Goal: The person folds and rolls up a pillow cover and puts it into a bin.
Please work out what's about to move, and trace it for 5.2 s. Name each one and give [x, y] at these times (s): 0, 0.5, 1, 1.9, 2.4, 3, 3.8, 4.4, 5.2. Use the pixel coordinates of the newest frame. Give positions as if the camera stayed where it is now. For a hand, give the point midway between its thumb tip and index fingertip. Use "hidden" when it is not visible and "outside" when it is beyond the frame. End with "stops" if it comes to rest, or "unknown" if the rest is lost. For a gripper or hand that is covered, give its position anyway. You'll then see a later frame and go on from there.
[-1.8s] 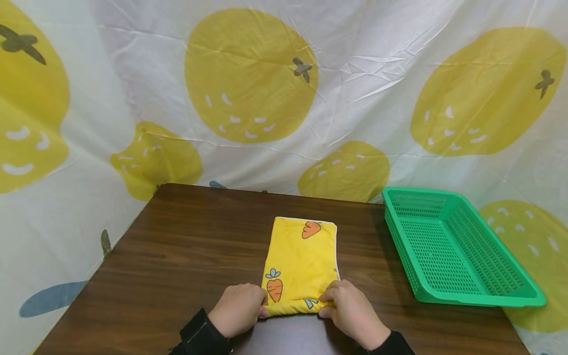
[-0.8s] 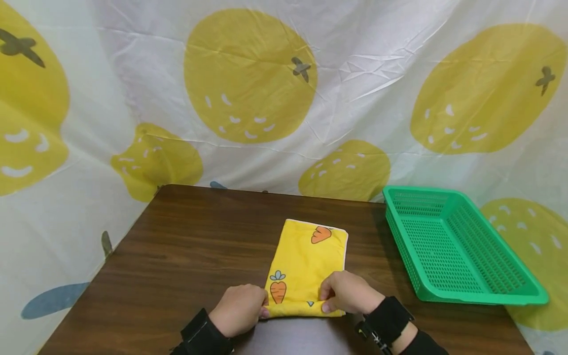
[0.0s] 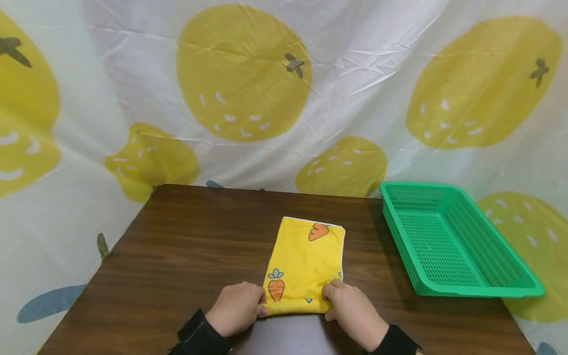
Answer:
left hand: [262, 302] [264, 288] [273, 292] [272, 290] [273, 290] [273, 292] [272, 275] [276, 283] [275, 280]
right hand: [318, 300] [320, 297] [321, 298] [325, 298] [325, 303] [324, 301] [322, 288] [321, 287] [325, 297]

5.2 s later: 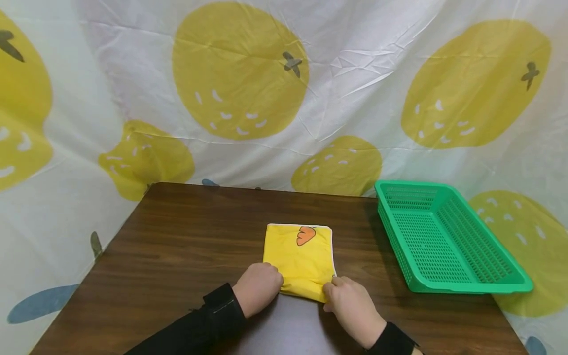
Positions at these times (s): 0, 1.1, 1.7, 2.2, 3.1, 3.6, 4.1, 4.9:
right hand: [320, 294] [321, 282] [321, 282] [322, 282] [322, 285] [320, 285] [319, 279] [321, 270]

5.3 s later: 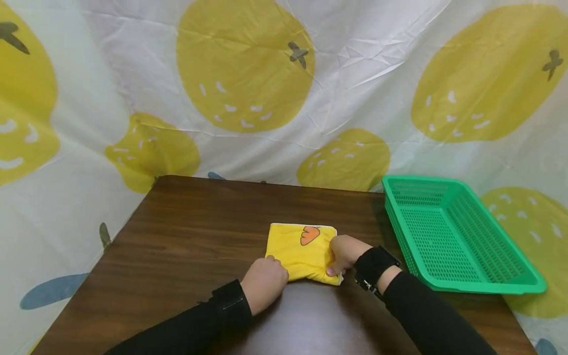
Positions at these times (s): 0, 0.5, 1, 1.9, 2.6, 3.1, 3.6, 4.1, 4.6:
left hand: [275, 270] [276, 268] [273, 270] [273, 258] [272, 257] [272, 257] [277, 264] [276, 267] [277, 259]

